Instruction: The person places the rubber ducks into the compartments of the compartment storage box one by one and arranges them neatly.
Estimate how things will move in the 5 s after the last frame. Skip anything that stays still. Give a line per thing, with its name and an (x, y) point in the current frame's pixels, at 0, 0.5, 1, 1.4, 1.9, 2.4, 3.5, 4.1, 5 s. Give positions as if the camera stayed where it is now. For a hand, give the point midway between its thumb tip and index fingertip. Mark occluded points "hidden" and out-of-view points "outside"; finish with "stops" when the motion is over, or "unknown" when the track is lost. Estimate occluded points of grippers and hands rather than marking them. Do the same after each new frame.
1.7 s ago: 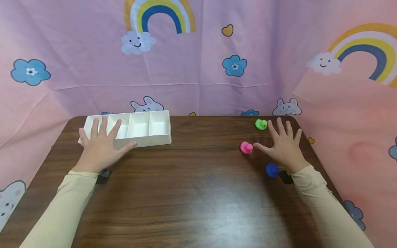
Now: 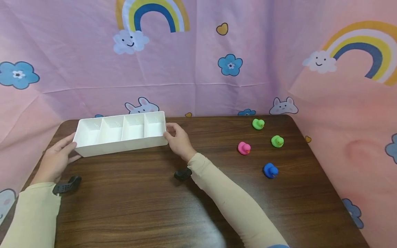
white compartment storage box: (122, 133) (127, 135) (144, 142) (156, 145) (165, 148) (174, 151) (192, 160) stops
left hand: (71, 137) (78, 137) (94, 145) (106, 148) (116, 151) (125, 155) (144, 162) (144, 149) (143, 151)
right hand: (159, 129) (164, 130) (180, 139) (192, 143) (202, 147) (210, 150) (231, 160) (240, 145) (239, 149)

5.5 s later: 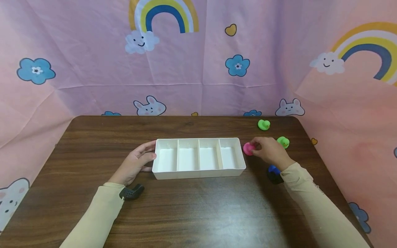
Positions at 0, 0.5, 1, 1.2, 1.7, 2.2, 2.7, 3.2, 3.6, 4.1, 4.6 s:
pink rubber duck: (249, 148) (251, 141) (241, 136) (234, 137) (214, 139) (196, 143) (173, 148) (168, 154) (168, 157) stops
right hand: (244, 149) (247, 142) (237, 138) (230, 138) (210, 141) (192, 145) (169, 149) (162, 154) (161, 156) (160, 156) (172, 145)

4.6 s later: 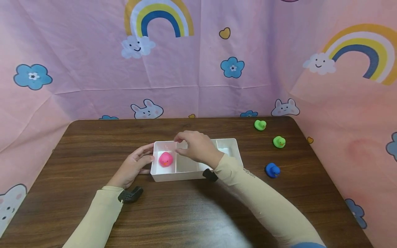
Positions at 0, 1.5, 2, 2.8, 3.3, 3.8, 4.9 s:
blue rubber duck: (272, 170) (272, 170) (273, 170) (271, 165) (260, 155) (242, 146) (194, 151)
right hand: (170, 147) (264, 165) (267, 170) (265, 166) (255, 156) (237, 147) (188, 153)

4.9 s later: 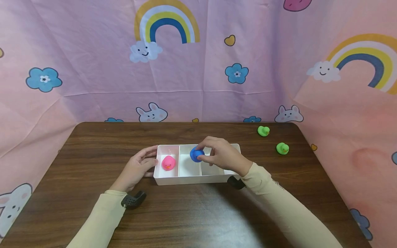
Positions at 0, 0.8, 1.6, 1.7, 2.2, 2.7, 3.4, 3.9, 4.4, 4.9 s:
blue rubber duck: (197, 154) (190, 161) stops
right hand: (192, 156) (181, 161) (180, 162) (180, 162) (180, 162) (181, 163) (194, 149) (229, 141) (262, 137) (282, 142)

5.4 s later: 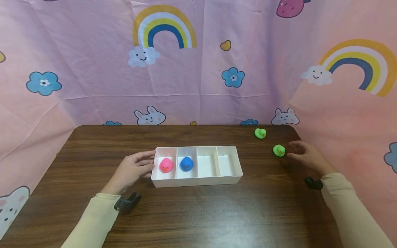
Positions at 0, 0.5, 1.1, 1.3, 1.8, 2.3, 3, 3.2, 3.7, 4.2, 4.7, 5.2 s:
green rubber duck: (279, 150) (279, 150) (279, 150) (279, 150) (278, 150) (273, 147) (258, 144) (256, 145) (246, 145) (233, 146) (218, 150) (209, 156)
right hand: (281, 149) (275, 150) (275, 150) (275, 150) (274, 150) (269, 147) (256, 145) (253, 145) (243, 146) (230, 148) (214, 152) (203, 158)

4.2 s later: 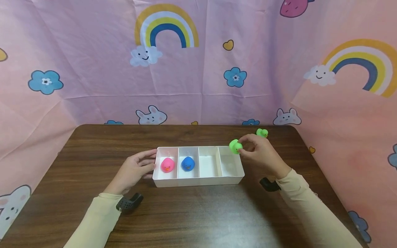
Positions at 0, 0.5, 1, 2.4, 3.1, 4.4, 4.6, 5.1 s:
green rubber duck: (235, 146) (220, 150) (211, 156) (208, 163) stops
right hand: (232, 148) (216, 152) (205, 158) (201, 164) (225, 145) (258, 134) stops

